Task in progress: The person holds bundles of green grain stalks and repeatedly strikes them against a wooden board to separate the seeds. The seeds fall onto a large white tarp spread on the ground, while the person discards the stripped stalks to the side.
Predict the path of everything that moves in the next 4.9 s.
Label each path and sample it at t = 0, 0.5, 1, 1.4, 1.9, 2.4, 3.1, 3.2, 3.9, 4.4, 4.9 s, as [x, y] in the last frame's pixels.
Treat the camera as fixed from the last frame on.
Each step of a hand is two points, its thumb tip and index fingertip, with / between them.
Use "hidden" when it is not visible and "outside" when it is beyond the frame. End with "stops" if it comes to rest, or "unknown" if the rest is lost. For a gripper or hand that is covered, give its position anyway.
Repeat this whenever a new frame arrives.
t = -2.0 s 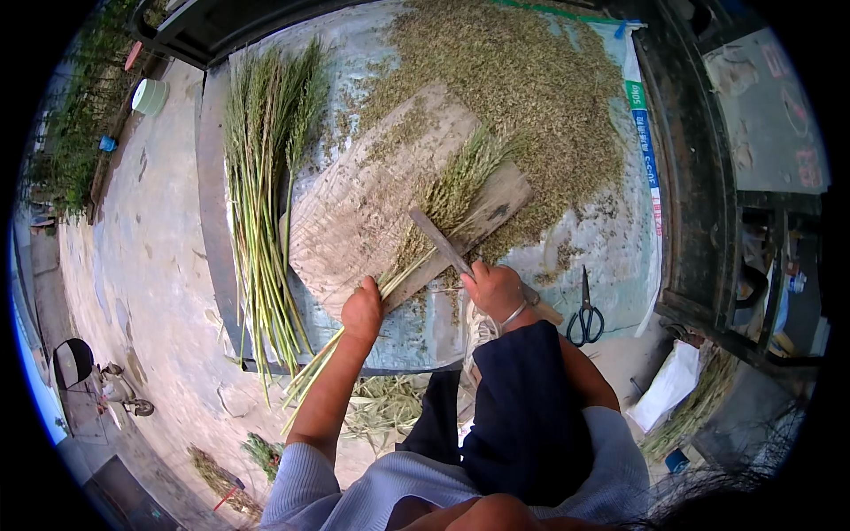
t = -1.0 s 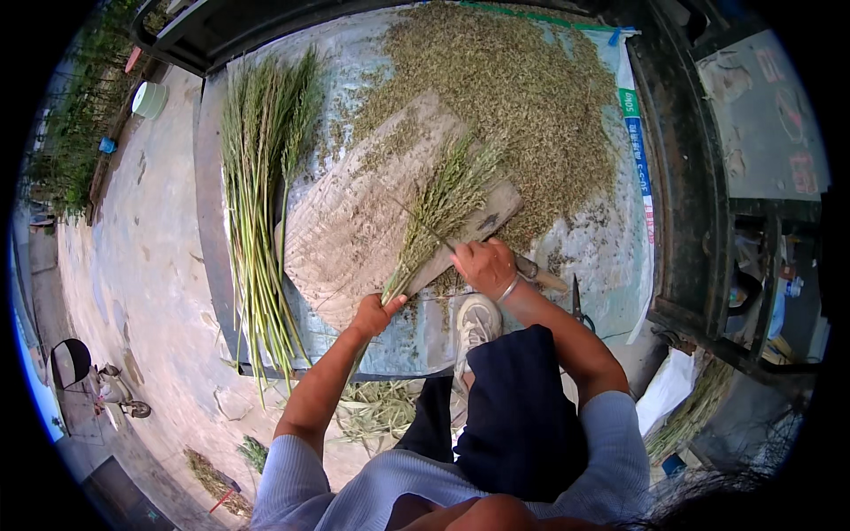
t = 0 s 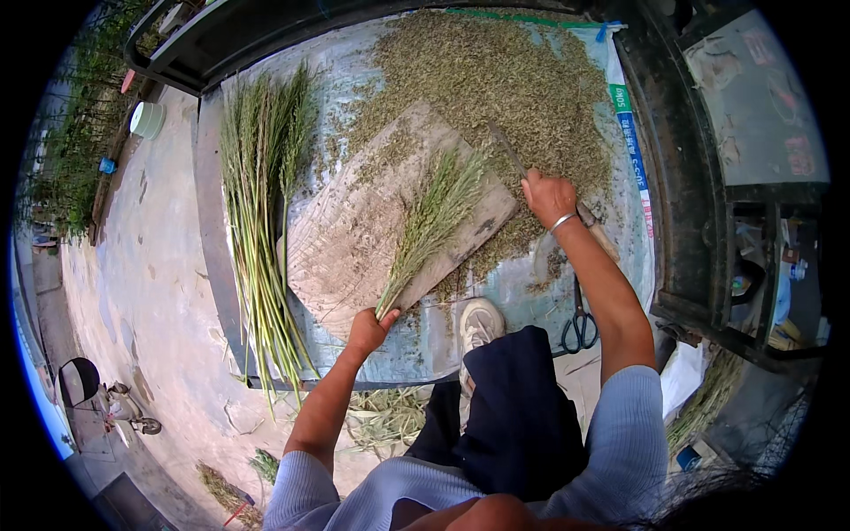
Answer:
small bundle of green grain stalks: [412, 258] [406, 274] [395, 290] [395, 260] [400, 259] [402, 257] [401, 262] [398, 261] [402, 274] [398, 269] [402, 275]
cleaver with wooden handle: [526, 179] [502, 191] [458, 233] [448, 238] [511, 184] [501, 190] [511, 194] [450, 257] [489, 211] [481, 258] [486, 271]
left hand: [398, 314]/[382, 324] [399, 323]/[386, 339] [389, 340]/[379, 355] [375, 311]/[361, 312] [367, 297]/[363, 296] [366, 302]/[363, 301] [366, 301]/[361, 300] [369, 300]/[360, 299] [383, 328]/[387, 322] [395, 311]/[396, 312] [401, 320]/[411, 315]
right hand: [516, 189]/[528, 190] [493, 198]/[503, 198] [460, 240]/[471, 237] [448, 249]/[462, 246] [498, 194]/[511, 195] [492, 204]/[505, 202] [498, 207]/[513, 209] [449, 265]/[463, 263] [484, 218]/[498, 218] [477, 268]/[491, 262] [480, 280]/[492, 276]

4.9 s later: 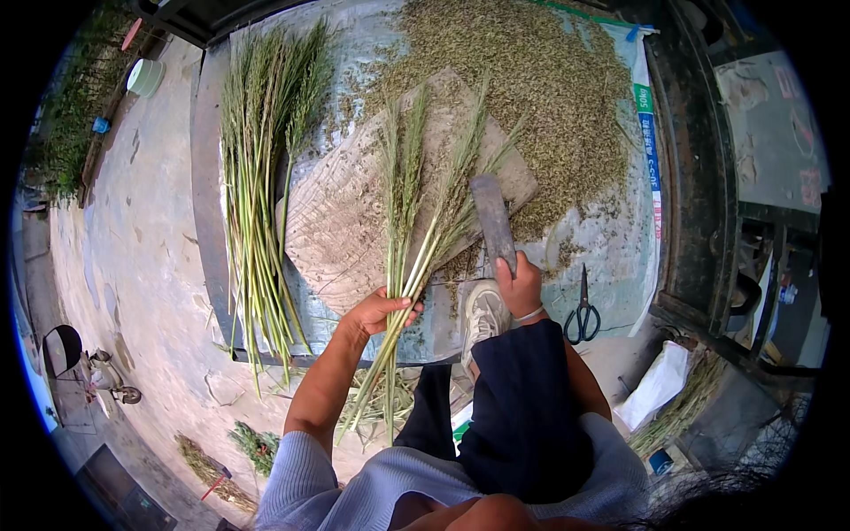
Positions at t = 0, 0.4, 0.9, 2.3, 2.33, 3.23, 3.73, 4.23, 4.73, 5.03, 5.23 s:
small bundle of green grain stalks: [412, 248] [423, 247] [420, 248] [456, 232] [455, 232] [445, 233] [437, 230] [436, 233] [424, 225] [421, 225] [422, 218]
cleaver with wooden handle: [502, 252] [457, 273] [464, 270] [492, 243] [491, 244] [496, 232] [510, 228] [468, 241] [512, 136] [478, 216] [507, 158]
left hand: [408, 297]/[417, 291] [412, 289]/[417, 310] [404, 286]/[410, 313] [440, 272]/[455, 277] [440, 270]/[457, 276] [432, 265]/[444, 271] [418, 254]/[434, 278] [447, 282]/[422, 274] [414, 256]/[402, 272] [403, 258]/[394, 278] [403, 251]/[395, 271]
right hand: [496, 261]/[508, 258] [461, 273]/[477, 271] [471, 265]/[485, 261] [471, 239]/[481, 239] [471, 239]/[480, 240] [486, 235]/[496, 236] [497, 244]/[517, 238] [464, 250]/[478, 247] [508, 143]/[521, 142] [476, 224]/[490, 218] [504, 167]/[519, 166]

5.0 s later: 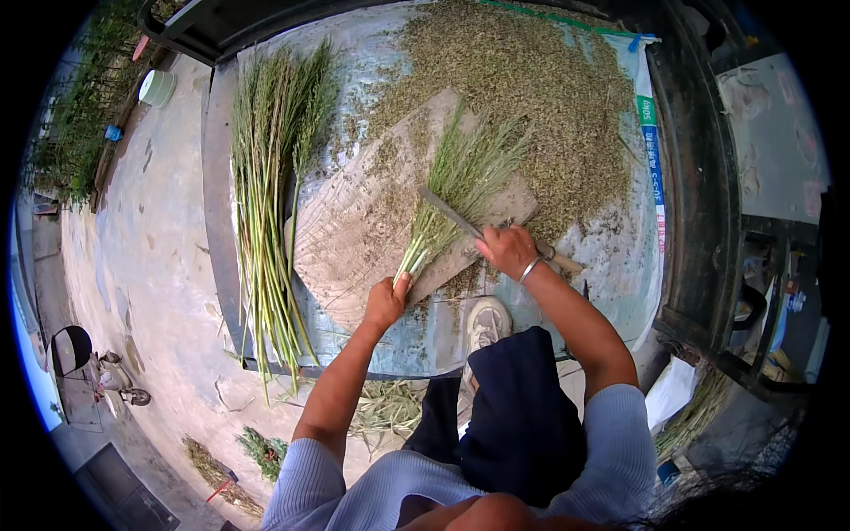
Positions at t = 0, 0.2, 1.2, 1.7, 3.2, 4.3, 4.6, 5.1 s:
small bundle of green grain stalks: [425, 243] [426, 237] [413, 251] [410, 255] [417, 258] [402, 266] [402, 265] [402, 258]
cleaver with wooden handle: [479, 235] [508, 178] [522, 191] [497, 231] [473, 284] [458, 291] [487, 205] [501, 182]
left hand: [407, 275]/[399, 294] [407, 269]/[399, 287] [394, 284]/[390, 299] [393, 290]/[374, 294] [400, 301]/[378, 295] [390, 294]/[397, 319] [395, 291]/[396, 314] [386, 292]/[389, 316]
right hand: [478, 243]/[491, 238] [506, 186]/[520, 186] [517, 200]/[531, 201] [496, 241]/[510, 242] [473, 297]/[490, 294] [461, 299]/[476, 294] [479, 223]/[493, 220] [495, 192]/[511, 192]

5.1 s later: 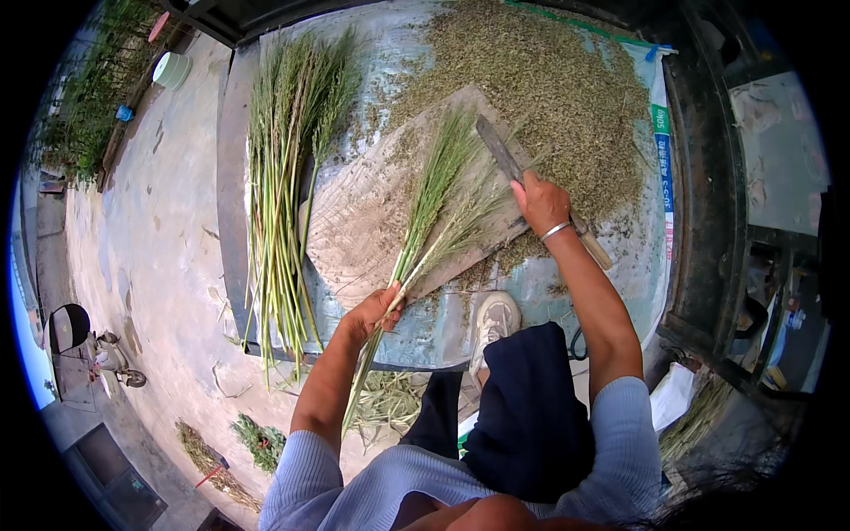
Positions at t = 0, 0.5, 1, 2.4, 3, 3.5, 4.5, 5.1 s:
small bundle of green grain stalks: [416, 248] [411, 261] [425, 265] [443, 267] [431, 261] [433, 268] [436, 264] [420, 264]
cleaver with wooden handle: [518, 178] [486, 276] [494, 279] [483, 275] [514, 204] [495, 267] [560, 165] [514, 237]
left hand: [398, 281]/[400, 306] [409, 299]/[417, 304] [404, 298]/[430, 308] [428, 297]/[429, 319] [412, 291]/[413, 314] [410, 290]/[429, 320] [411, 295]/[418, 323] [407, 303]/[411, 324]
right hand: [512, 187]/[527, 188] [487, 285]/[502, 283] [492, 289]/[507, 286] [483, 283]/[498, 279] [510, 209]/[526, 209] [496, 275]/[511, 274] [557, 169]/[571, 174] [512, 244]/[529, 246]

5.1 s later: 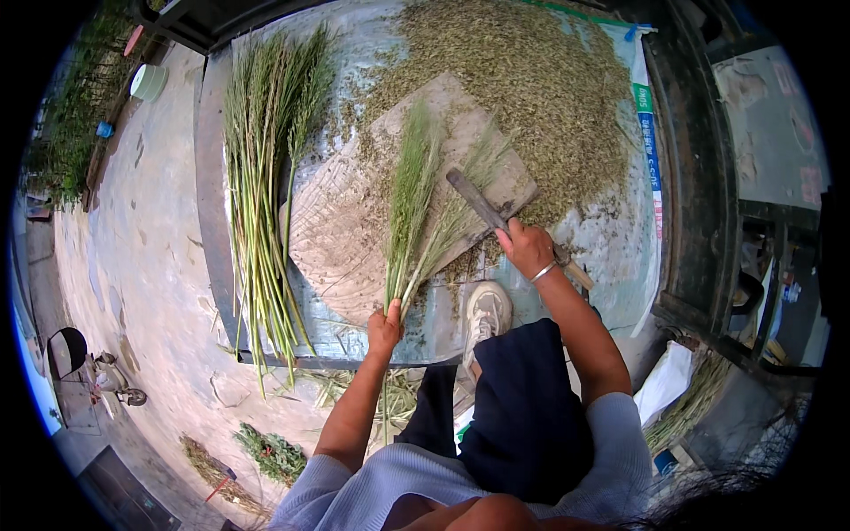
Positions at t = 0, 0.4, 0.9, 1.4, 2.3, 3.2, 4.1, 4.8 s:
small bundle of green grain stalks: [405, 259] [361, 253] [419, 252] [424, 253] [422, 260] [295, 211] [322, 194] [322, 194]
cleaver with wooden handle: [499, 224] [558, 189] [465, 272] [487, 198] [460, 233] [452, 284] [612, 199] [623, 254]
left hand: [395, 300]/[400, 321] [361, 328]/[350, 332] [382, 293]/[375, 281] [387, 295]/[382, 290] [381, 312]/[377, 311] [326, 274]/[317, 279] [367, 218]/[344, 199] [367, 220]/[346, 200]
right hand: [498, 233]/[515, 233] [559, 194]/[568, 199] [467, 284]/[482, 281] [487, 208]/[505, 210] [460, 242]/[473, 234] [450, 292]/[463, 286] [604, 208]/[611, 216] [611, 263]/[618, 268]

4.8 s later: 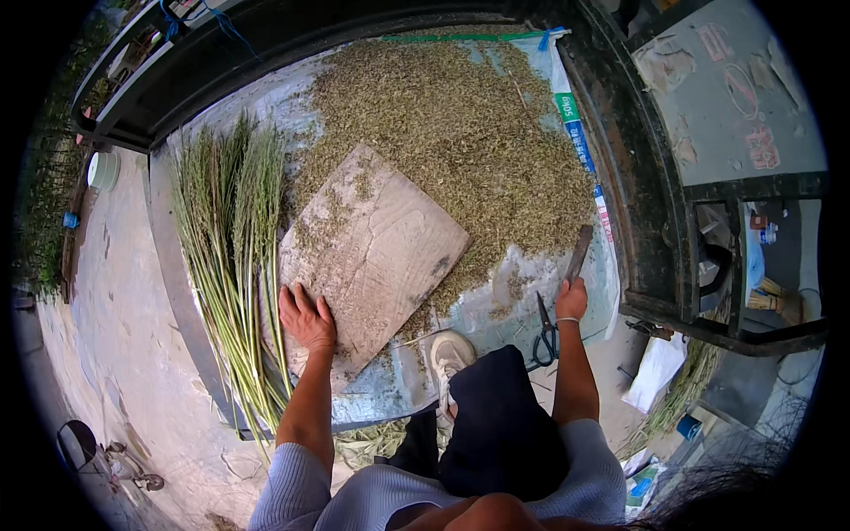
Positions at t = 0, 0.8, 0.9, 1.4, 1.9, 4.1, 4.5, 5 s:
left hand: [320, 299]/[297, 285] [383, 420]/[371, 421] [369, 453]/[361, 453] [360, 465]/[366, 469] [397, 474]/[402, 477] outside outside outside
right hand: [565, 280]/[573, 282] [441, 372]/[441, 368] [428, 393]/[428, 389] [471, 429]/[473, 428] [619, 339]/[620, 349] unknown

